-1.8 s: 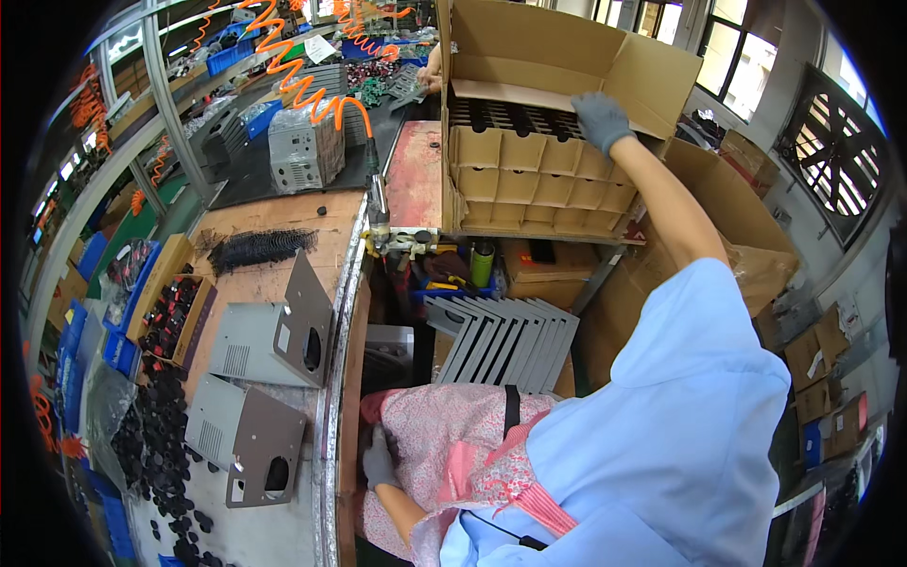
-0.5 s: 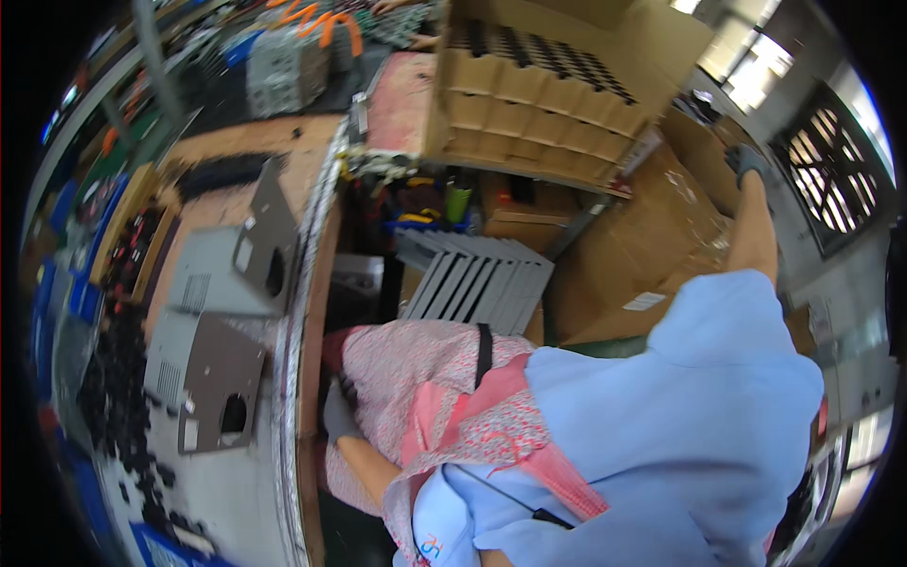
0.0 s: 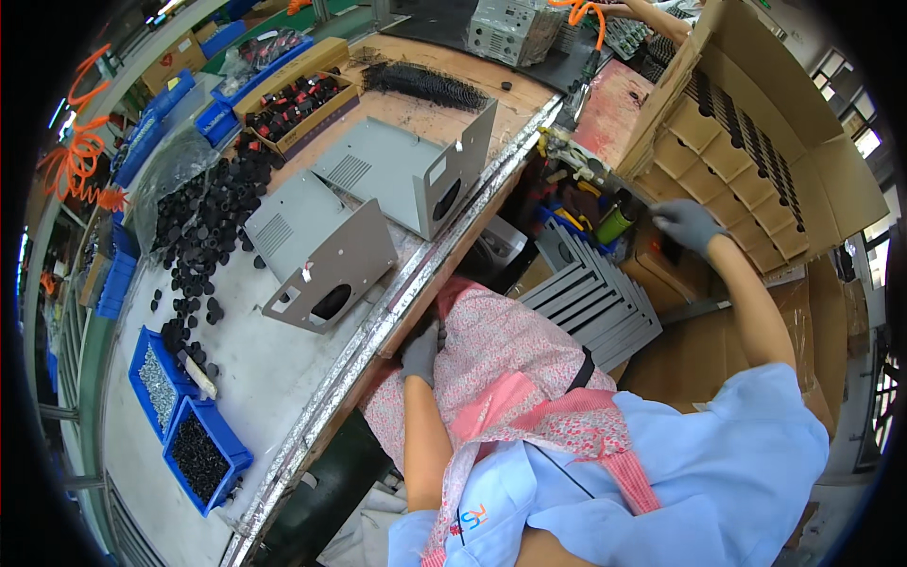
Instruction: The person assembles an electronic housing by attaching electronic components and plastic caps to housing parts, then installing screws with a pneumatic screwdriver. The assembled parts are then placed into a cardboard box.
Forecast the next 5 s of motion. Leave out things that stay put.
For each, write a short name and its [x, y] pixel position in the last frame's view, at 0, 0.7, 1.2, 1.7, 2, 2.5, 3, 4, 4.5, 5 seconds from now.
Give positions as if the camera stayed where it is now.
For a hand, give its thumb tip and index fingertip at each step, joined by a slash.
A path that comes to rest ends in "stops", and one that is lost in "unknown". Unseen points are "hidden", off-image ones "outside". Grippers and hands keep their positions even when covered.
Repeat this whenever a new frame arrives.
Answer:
gray metal housing: [320, 255] [320, 255] [320, 255] [320, 249] [328, 241] [333, 223] [333, 230] stops
pneumatic screwdriver: [574, 102] [574, 102] [574, 102] [574, 102] [574, 102] [574, 102] [574, 102] hidden hidden [575, 121]
black wire fan grille: hidden hidden [503, 111] [462, 200] [447, 177] [448, 178] [416, 244] [366, 284] stops
black cooling fan with red wire: [330, 302] [330, 302] [330, 302] [331, 304] [346, 292] [357, 274] stops
left hand: [437, 319]/[443, 324] [307, 365]/[306, 357] [309, 366]/[306, 356] [324, 337]/[314, 338] [338, 326]/[329, 326] [352, 308]/[341, 310] [353, 303]/[339, 303] [366, 296]/[361, 308] [296, 377]/[289, 375] [215, 433]/[198, 411]
right hand: [659, 223]/[654, 213] [469, 120]/[485, 87] [490, 120]/[508, 95] [453, 225]/[479, 171] [436, 201]/[459, 150] [442, 204]/[463, 155] [413, 274]/[414, 211] [566, 124]/[554, 105] [585, 112]/[570, 105] [583, 127]/[568, 115]

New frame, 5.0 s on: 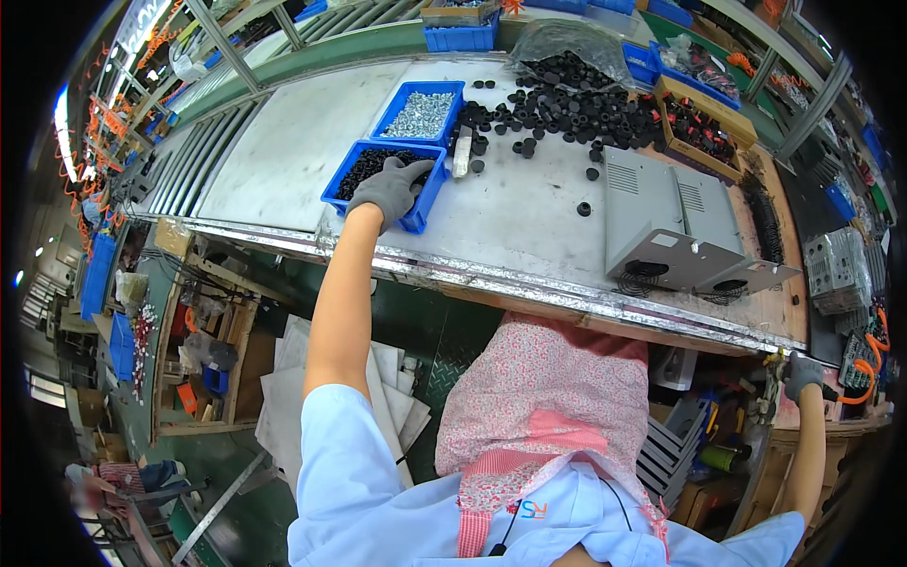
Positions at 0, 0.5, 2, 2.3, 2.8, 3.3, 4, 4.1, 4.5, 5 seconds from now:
pneumatic screwdriver: [794, 371] [745, 397] [624, 376] [629, 379] [639, 377] [669, 367] [669, 358] [673, 357] [677, 351] [683, 357]
handful of black screws: [397, 173] [391, 166] [582, 297] [586, 301] hidden hidden hidden hidden hidden hidden
left hand: [416, 185]/[426, 161] [404, 168]/[402, 164] [567, 271]/[583, 281] [574, 274]/[588, 287] [591, 288]/[597, 292] [615, 287]/[600, 277] [612, 283]/[611, 269] [616, 283]/[617, 269] [611, 228]/[602, 237] [655, 265]/[660, 265]
right hand: [791, 381]/[795, 363] [748, 434]/[754, 386] [603, 411]/[616, 366] [607, 412]/[623, 366] [618, 412]/[627, 370] [654, 394]/[668, 364] [653, 390]/[666, 358] [657, 385]/[674, 352] [663, 377]/[681, 346] [680, 382]/[689, 352]

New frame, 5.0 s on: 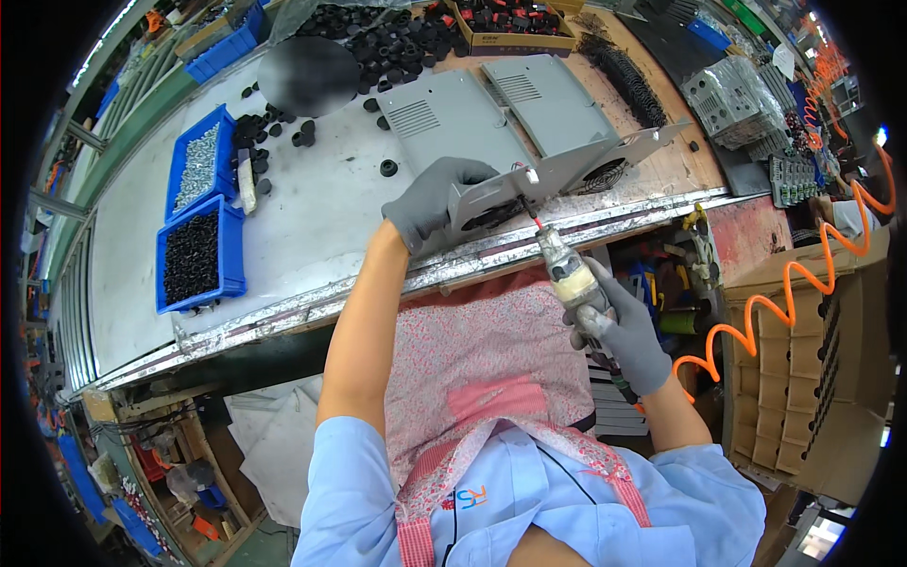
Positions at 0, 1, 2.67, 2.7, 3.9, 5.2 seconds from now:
pneumatic screwdriver: [575, 285] [574, 301] [534, 336] [528, 335] [510, 338] [490, 263]
black wire fan grille: [499, 215] hidden [522, 205] [522, 205] [522, 205] [491, 212]
handful of black screws: hidden hidden [395, 229] [397, 234] [437, 267] hidden
left hand: [496, 192]/[504, 187] [502, 195]/[508, 194] [367, 206]/[400, 202] [373, 219]/[406, 213] [418, 236]/[442, 251] [445, 243]/[453, 197]
right hand: [584, 312]/[584, 265] [595, 315]/[587, 271] [547, 356]/[541, 305] [542, 360]/[536, 307] [526, 360]/[512, 309] [522, 283]/[511, 239]

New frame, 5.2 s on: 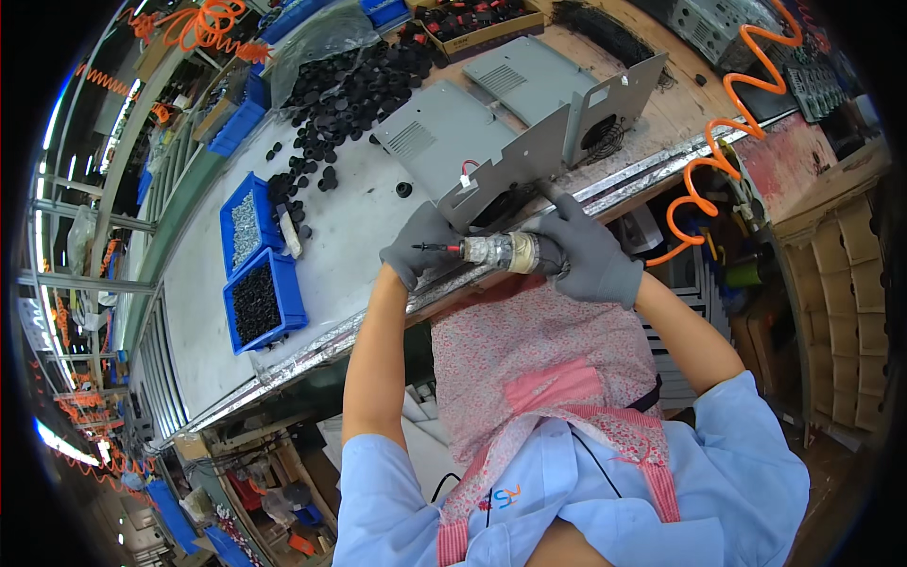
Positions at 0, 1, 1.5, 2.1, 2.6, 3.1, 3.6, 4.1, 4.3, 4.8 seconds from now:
pneumatic screwdriver: [516, 252] [545, 305] [547, 293] [544, 299] [543, 312] [541, 307] [550, 315] [535, 327] stops
handful of black screws: hidden hidden hidden hidden hidden hidden [423, 261] [457, 269] hidden hidden
left hand: [474, 243]/[473, 199] [482, 231]/[470, 211] [484, 236]/[469, 213] [483, 233]/[467, 206] [481, 232]/[468, 213] [483, 230]/[469, 205] [386, 244]/[421, 230] [432, 263]/[456, 263] [428, 265]/[457, 267] [439, 267]/[466, 269]
right hand: [552, 265]/[529, 225] [551, 337]/[551, 292] [551, 313]/[549, 288] [552, 312]/[540, 300] [582, 284]/[539, 335] [576, 280]/[536, 331] [558, 328]/[551, 324] [544, 347]/[542, 325] stops

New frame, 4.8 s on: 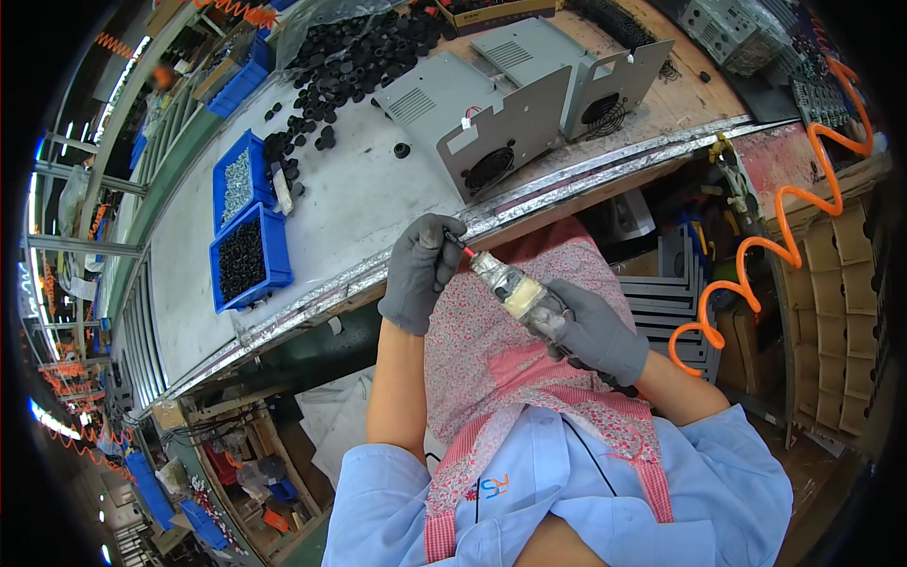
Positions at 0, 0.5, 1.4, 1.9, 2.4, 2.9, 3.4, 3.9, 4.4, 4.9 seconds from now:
pneumatic screwdriver: [524, 296] [531, 289] [528, 271] [538, 271] [522, 293] [523, 292] [537, 280] [573, 252] [578, 242] [582, 230]
handful of black screws: hidden hidden hidden [427, 226] [444, 233] [441, 241] [445, 244] hidden hidden hidden
left hand: [433, 225]/[459, 231] [451, 226]/[468, 232] [441, 174]/[460, 191] [410, 209]/[431, 197] [420, 207]/[444, 208] [429, 214]/[443, 199] [429, 209]/[453, 200] [490, 198]/[474, 179] [493, 199]/[483, 181] [492, 196]/[482, 180]
right hand: [535, 316]/[527, 299] [539, 308]/[534, 295] [539, 264]/[526, 279] [544, 276]/[537, 284] [533, 306]/[523, 297] [531, 303]/[523, 297] [550, 291]/[537, 286] [584, 256]/[572, 258] [588, 238]/[576, 252] [595, 232]/[581, 236]

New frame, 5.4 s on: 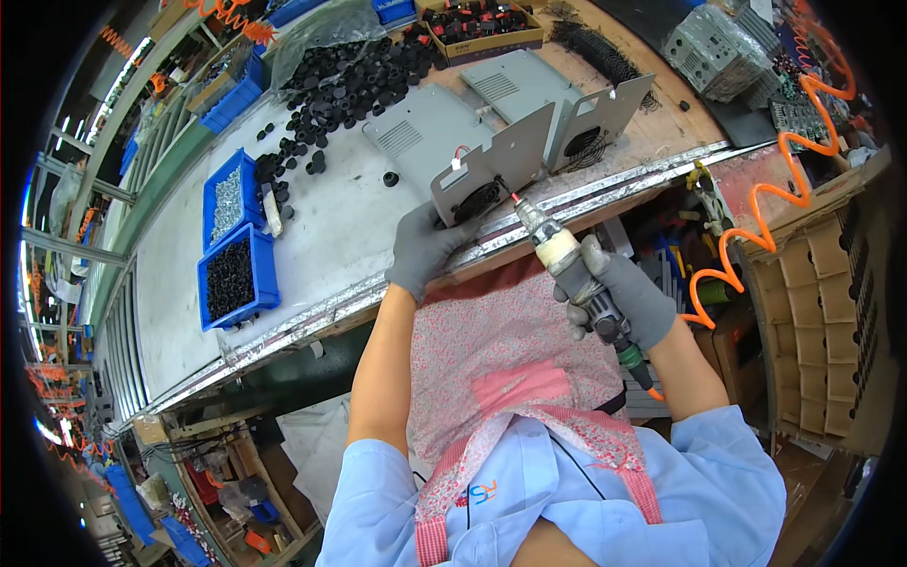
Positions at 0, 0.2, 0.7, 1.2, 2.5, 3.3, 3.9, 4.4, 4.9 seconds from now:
gray metal housing: [462, 153] [427, 152] [414, 162] stops
pneumatic screwdriver: [567, 262] [563, 280] [542, 295] [548, 311] [633, 253] [641, 217] [651, 227] [658, 249] [655, 240]
black wire fan grille: [478, 201] [418, 203] [393, 213] [393, 213] [393, 213] [393, 213] [393, 213] hidden hidden
handful of black screws: hidden hidden [430, 256] [465, 263] hidden hidden hidden hidden hidden
black cooling fan with red wire: [476, 198] [418, 200] [390, 212] stops
black cooling fan with red wire: [581, 142] [581, 142] [581, 142] [581, 142] [581, 142] [581, 142] [578, 161] stops
left hand: [475, 227]/[467, 207] [417, 222]/[404, 206] [388, 237]/[423, 226] [446, 240]/[467, 231] [538, 193]/[541, 197] [549, 102]/[550, 105] [578, 142]/[583, 146] [588, 154]/[590, 159] [584, 151]/[586, 157]
right hand: [598, 238]/[563, 271] [588, 270]/[563, 289] [551, 306]/[540, 303] [561, 324]/[549, 314] [638, 259]/[628, 252] [645, 220]/[638, 215] [663, 225]/[647, 218] [666, 262]/[664, 231] [671, 238]/[660, 219]

